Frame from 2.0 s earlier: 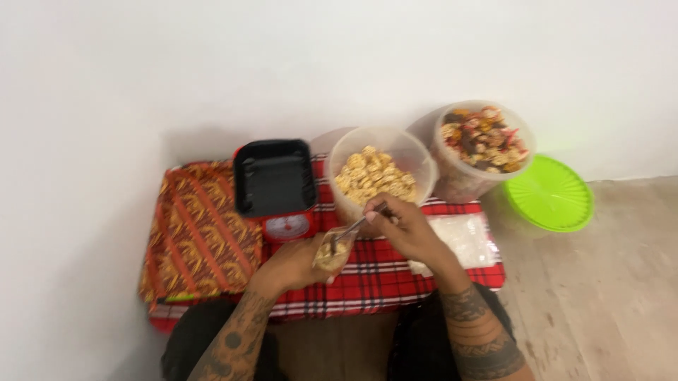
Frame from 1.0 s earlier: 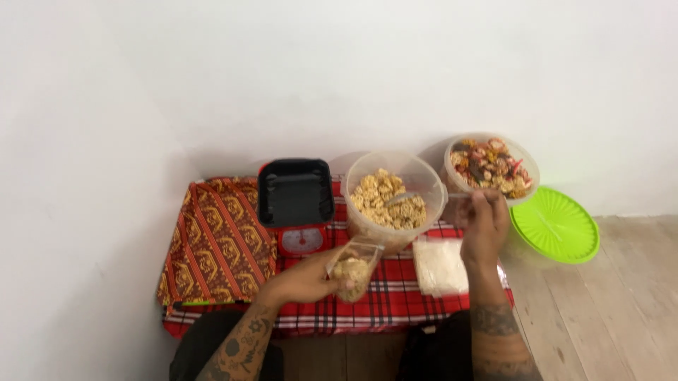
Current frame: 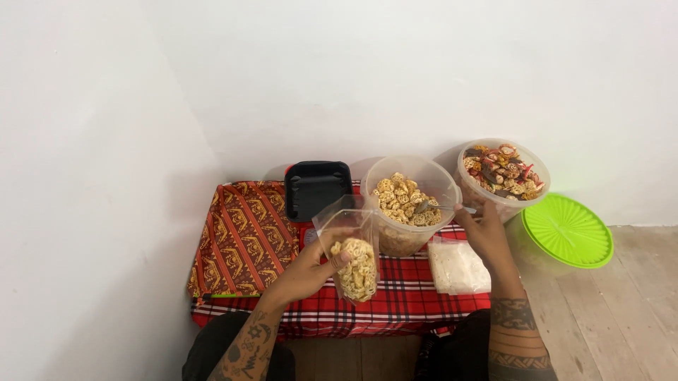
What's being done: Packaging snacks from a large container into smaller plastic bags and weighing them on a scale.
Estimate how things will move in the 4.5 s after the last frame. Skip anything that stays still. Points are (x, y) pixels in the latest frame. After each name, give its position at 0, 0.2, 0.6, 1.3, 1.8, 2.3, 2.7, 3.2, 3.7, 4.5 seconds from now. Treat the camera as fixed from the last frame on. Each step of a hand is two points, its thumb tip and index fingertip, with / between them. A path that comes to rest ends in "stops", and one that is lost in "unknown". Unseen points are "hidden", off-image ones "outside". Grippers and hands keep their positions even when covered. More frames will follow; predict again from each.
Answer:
clear plastic bag of snacks: (352, 254) (347, 249) (349, 230) (324, 164) (317, 169) (320, 181) stops
left hand: (349, 259)/(354, 235) (344, 245)/(352, 225) (346, 221)/(335, 203) (324, 190)/(314, 174) (318, 190)/(309, 182) (316, 197)/(309, 184) (311, 228)/(303, 218) (285, 312)/(273, 300) (306, 313)/(292, 294) (343, 322)/(324, 301)
right hand: (454, 205)/(467, 199) (475, 194)/(488, 189) (339, 256)/(357, 206) (311, 184)/(339, 160) (314, 190)/(338, 164) (381, 209)/(381, 204) (448, 269)/(447, 264) (456, 299)/(460, 293) (446, 307)/(453, 287) (417, 316)/(426, 297)

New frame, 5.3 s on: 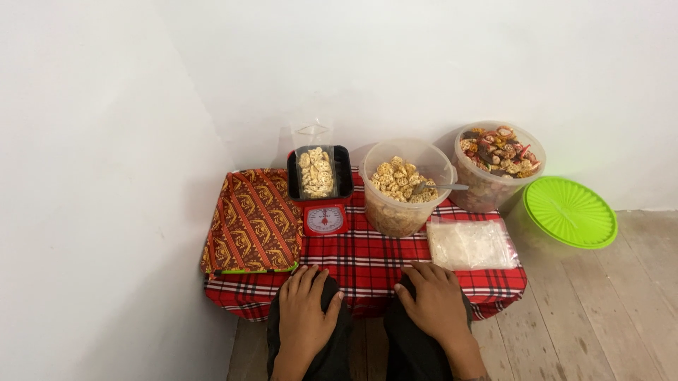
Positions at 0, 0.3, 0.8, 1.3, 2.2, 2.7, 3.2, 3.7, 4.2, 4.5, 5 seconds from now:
clear plastic bag of snacks: (315, 164) (315, 164) (315, 164) (315, 164) (315, 164) (315, 164) (309, 153) (306, 138) (333, 168) (341, 178) (360, 188)
left hand: (340, 293)/(325, 273) (342, 297)/(344, 280) (343, 292)/(354, 276) (337, 300)/(330, 286) (314, 302)/(308, 281) (340, 193)/(320, 174) (318, 150)/(301, 152) (300, 147)/(294, 141) (313, 166)/(308, 160) (316, 175)/(311, 167) (338, 186)/(331, 178)
right hand: (398, 286)/(408, 268) (389, 292)/(389, 276) (394, 298)/(389, 286) (408, 284)/(407, 275) (421, 248)/(420, 246) (396, 279)/(390, 261) (325, 180)/(333, 156) (331, 141)/(331, 125) (353, 165)/(347, 162) (364, 175)/(359, 175) (383, 182)/(378, 180)

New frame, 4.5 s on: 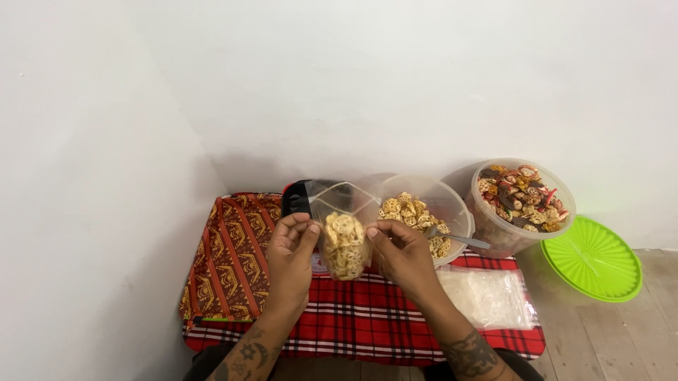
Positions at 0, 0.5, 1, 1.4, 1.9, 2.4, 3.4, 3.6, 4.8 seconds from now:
clear plastic bag of snacks: (344, 235) (366, 247) (369, 250) (348, 252) (341, 250) (327, 246) (333, 249) (333, 250) (343, 254)
metal spoon: (456, 237) (456, 237) (456, 237) (456, 237) (456, 237) (461, 238) (442, 234) (440, 231) (436, 220)
left hand: (315, 229)/(310, 218) (340, 245)/(332, 233) (341, 246)/(334, 239) (363, 267)/(345, 224) (355, 254)/(334, 223) (350, 254)/(325, 222) (351, 261)/(333, 227) (355, 264)/(335, 228) (366, 268)/(344, 232)
right hand: (372, 233)/(366, 231) (393, 240)/(387, 236) (395, 243)/(391, 240) (378, 259)/(369, 255) (450, 215)/(446, 211) (482, 251)/(485, 242) (458, 233)/(456, 224) (450, 237)/(450, 229) (458, 220)/(452, 210)

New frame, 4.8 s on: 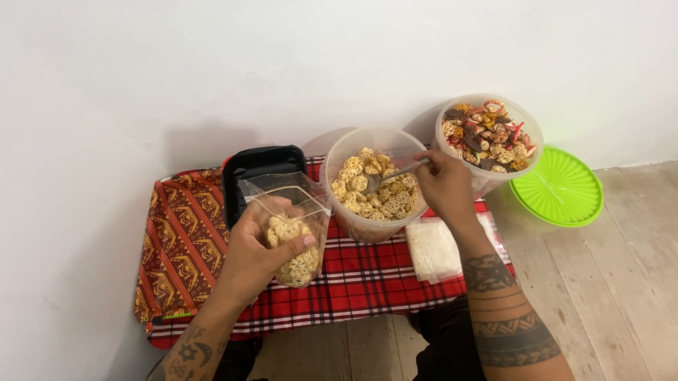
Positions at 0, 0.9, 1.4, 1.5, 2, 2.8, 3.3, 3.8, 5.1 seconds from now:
clear plastic bag of snacks: (289, 232) (297, 242) (297, 243) (302, 246) (325, 273) (333, 255) (322, 245) (327, 259) (334, 255)
metal spoon: (396, 174) (384, 177) (372, 181) (374, 180) (400, 171) (422, 155) (426, 152) (389, 182) (357, 242)
left hand: (316, 243)/(289, 206) (325, 249)/(300, 213) (323, 252)/(299, 215) (330, 257)/(304, 218) (347, 271)/(332, 241) (358, 264)/(339, 234) (345, 251)/(326, 222) (350, 266)/(335, 233) (339, 271)/(329, 227)
right hand: (418, 171)/(411, 161) (402, 177)/(398, 166) (392, 176)/(389, 164) (395, 171)/(392, 160) (439, 156)/(433, 145) (474, 144)/(471, 131) (461, 144)/(460, 132) (437, 157)/(432, 155) (369, 242)/(358, 238)

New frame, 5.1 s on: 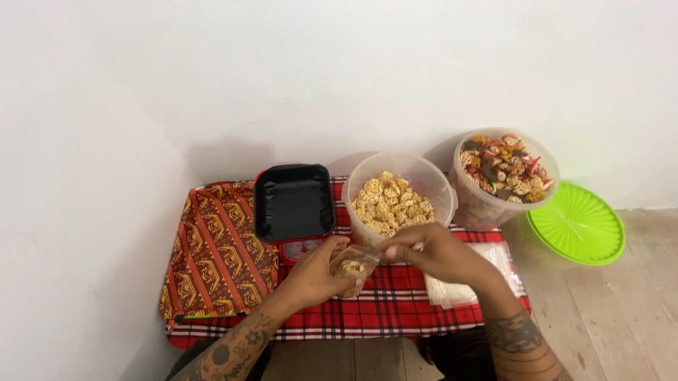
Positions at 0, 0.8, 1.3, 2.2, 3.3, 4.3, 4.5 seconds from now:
metal spoon: (379, 254) (363, 253) (359, 259) (356, 258) (362, 251) (436, 192) (436, 192)
left hand: (357, 284)/(349, 243) (334, 288)/(350, 256) (333, 274)/(345, 256) (335, 279)/(342, 260) (336, 281)/(342, 256) (342, 281)/(347, 250) (344, 280)/(348, 251)
right hand: (388, 257)/(377, 253) (381, 253)/(373, 257) (369, 256)/(360, 262) (377, 254)/(366, 262) (389, 241)/(375, 251) (475, 177)/(473, 179) (448, 188)/(452, 187)

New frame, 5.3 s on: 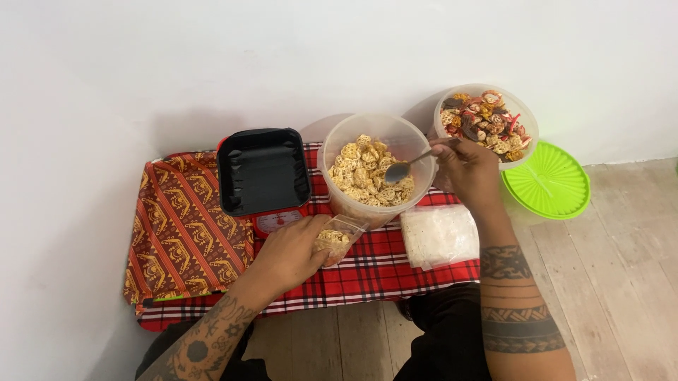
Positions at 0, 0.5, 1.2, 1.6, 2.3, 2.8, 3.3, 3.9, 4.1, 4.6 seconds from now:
metal spoon: (418, 159) (423, 164) (420, 170) (401, 179) (406, 168) (352, 209) (345, 220) (328, 233) (334, 229) (337, 219)
left hand: (326, 252)/(329, 221) (326, 252)/(330, 222) (325, 252)/(330, 222) (326, 252)/(330, 222) (317, 248)/(324, 214) (316, 246)/(316, 210) (317, 247)/(318, 212) (319, 248)/(319, 211) (319, 249)/(319, 213) (317, 253)/(321, 220)
right hand: (433, 148)/(430, 148) (430, 153)/(430, 155) (444, 147)/(435, 154) (414, 163)/(414, 170) (434, 143)/(433, 138) (368, 204)/(366, 201) (354, 224)/(342, 219) (349, 234)/(332, 239) (360, 226)/(342, 234) (365, 216)/(347, 227)

